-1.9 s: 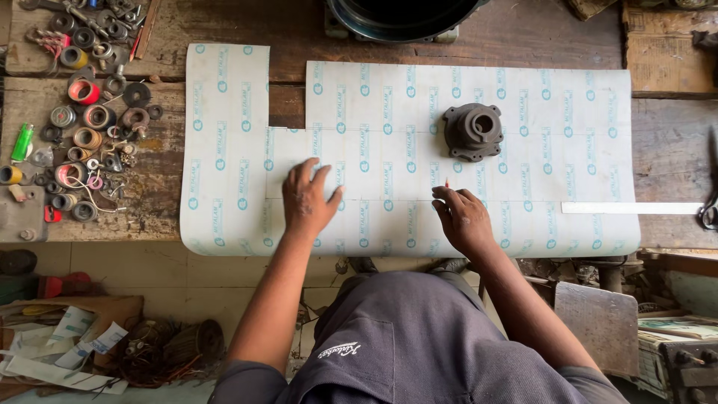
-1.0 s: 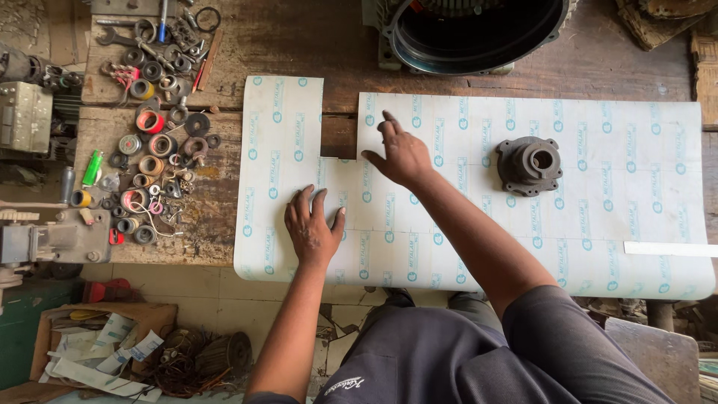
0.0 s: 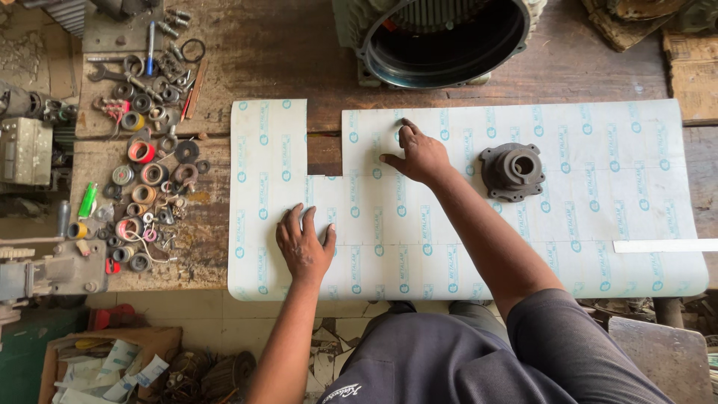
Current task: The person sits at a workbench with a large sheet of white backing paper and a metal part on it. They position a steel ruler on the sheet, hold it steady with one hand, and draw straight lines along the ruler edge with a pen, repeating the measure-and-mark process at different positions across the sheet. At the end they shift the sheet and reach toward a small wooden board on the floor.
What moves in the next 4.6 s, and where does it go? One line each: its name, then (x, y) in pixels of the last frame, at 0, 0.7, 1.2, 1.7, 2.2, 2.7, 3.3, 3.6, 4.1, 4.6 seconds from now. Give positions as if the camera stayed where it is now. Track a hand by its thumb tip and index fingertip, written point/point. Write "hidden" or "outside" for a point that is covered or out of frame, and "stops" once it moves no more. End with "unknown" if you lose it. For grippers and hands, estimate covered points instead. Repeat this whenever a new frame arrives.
left hand: (331, 226)/(313, 209) (432, 216)/(422, 191) (427, 213)/(419, 190) (424, 212)/(418, 188) (440, 204)/(420, 181) (434, 206)/(416, 183) (431, 206)/(416, 184) stops
right hand: (382, 159)/(407, 143) (407, 153)/(430, 131) (419, 156)/(443, 131) (433, 154)/(462, 142) (455, 150)/(488, 142) (482, 152)/(507, 140) (504, 153)/(527, 151) (514, 153)/(541, 152) (536, 156)/(565, 151) (556, 155)/(581, 151)

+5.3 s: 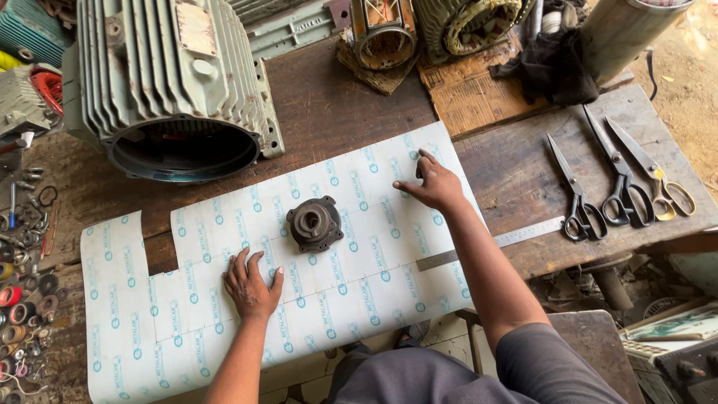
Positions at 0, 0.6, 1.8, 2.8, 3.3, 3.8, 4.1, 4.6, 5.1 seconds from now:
left hand: (280, 270)/(259, 253) (282, 268)/(261, 250) (171, 309)/(159, 299) (177, 311)/(164, 299) (177, 310)/(163, 299) (178, 310)/(164, 299) (178, 310)/(162, 299) (177, 309)/(162, 299) (191, 315)/(175, 303)
right hand: (393, 188)/(422, 179) (410, 180)/(440, 167) (186, 345)/(200, 324) (204, 364)/(225, 353) (227, 356)/(249, 349) (244, 346)/(267, 347) (258, 341)/(280, 343) (274, 336)/(295, 342) (287, 333)/(309, 336)

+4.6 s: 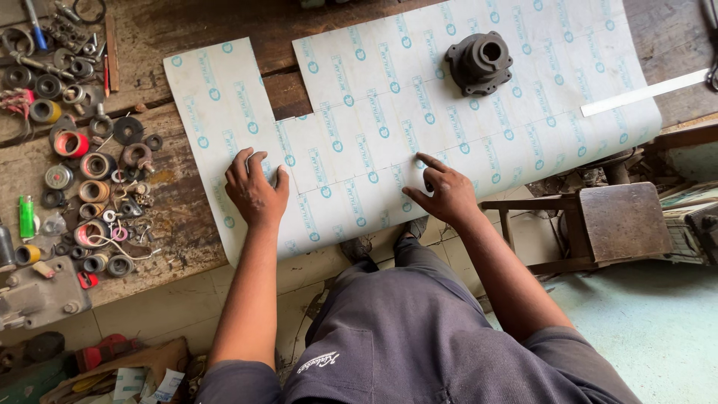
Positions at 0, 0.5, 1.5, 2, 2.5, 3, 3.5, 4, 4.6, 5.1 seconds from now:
left hand: (280, 169)/(264, 157) (308, 172)/(292, 156) (423, 164)/(415, 140) (437, 161)/(431, 138) (438, 161)/(432, 139) (436, 163)/(432, 140) (457, 163)/(452, 140) (509, 162)/(507, 143) (641, 166)/(593, 122) (659, 156)/(614, 126)
right hand: (407, 192)/(438, 193) (425, 186)/(455, 186) (466, 174)/(494, 172) (482, 168)/(509, 164) (499, 162)/(526, 160) (512, 158)/(537, 156) (527, 152)/(553, 150) (536, 147)/(559, 154) (509, 178)/(520, 168) (516, 173)/(520, 149)

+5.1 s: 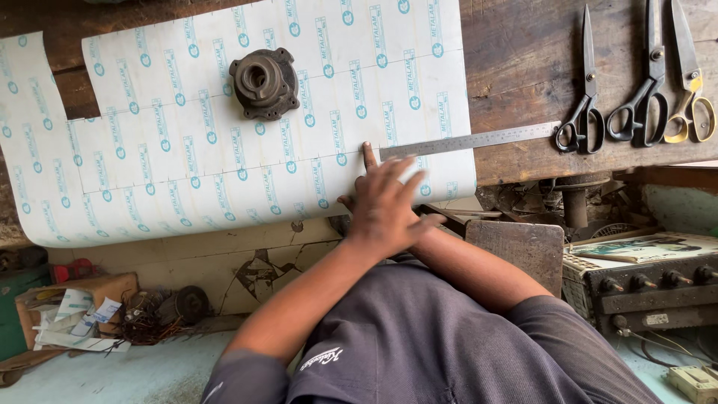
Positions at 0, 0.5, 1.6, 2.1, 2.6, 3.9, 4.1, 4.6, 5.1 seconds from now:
short red pencil: hidden hidden hidden hidden hidden (428, 148) (426, 146) (434, 138) (451, 147)
left hand: (439, 221)/(418, 173) (377, 192)/(373, 176) (409, 199)/(393, 162) (412, 202)/(395, 164) (412, 203)/(396, 164) (412, 206)/(401, 163) (411, 205)/(400, 163) (408, 204)/(399, 161) (405, 200)/(397, 161)
right hand: (352, 198)/(366, 172) (386, 188)/(399, 170) (436, 180)/(446, 152) (438, 182)/(449, 154) (448, 178)/(457, 159) (422, 148)/(422, 144) (420, 147)/(422, 143) (432, 140)/(431, 134) (441, 148)/(442, 143)

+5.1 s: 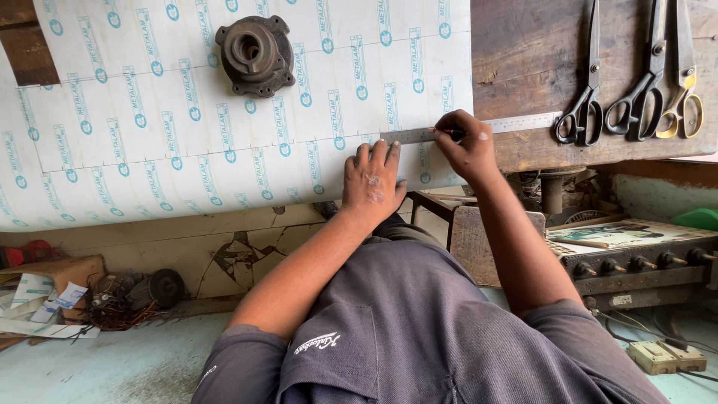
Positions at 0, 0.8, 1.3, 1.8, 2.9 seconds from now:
steel ruler: (471, 128) (470, 129) (459, 122) (407, 100) (402, 41)
short red pencil: (449, 131) (440, 127) hidden hidden (486, 90)
left hand: (400, 185)/(393, 144) (399, 188)/(392, 145) (402, 167)/(380, 127) (409, 126)/(405, 75) (404, 114)/(400, 37)
right hand: (438, 132)/(440, 127) (435, 126)/(436, 123) (468, 133)/(466, 115) (428, 147)/(423, 125) (467, 117)/(475, 96)

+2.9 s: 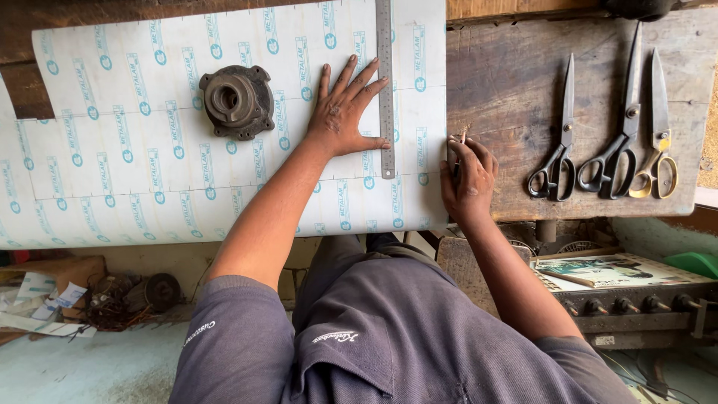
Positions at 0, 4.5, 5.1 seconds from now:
short red pencil: (463, 138) hidden (415, 163)
right hand: (445, 162)/(452, 143) (403, 53)/(408, 53) (417, 164)/(410, 162)

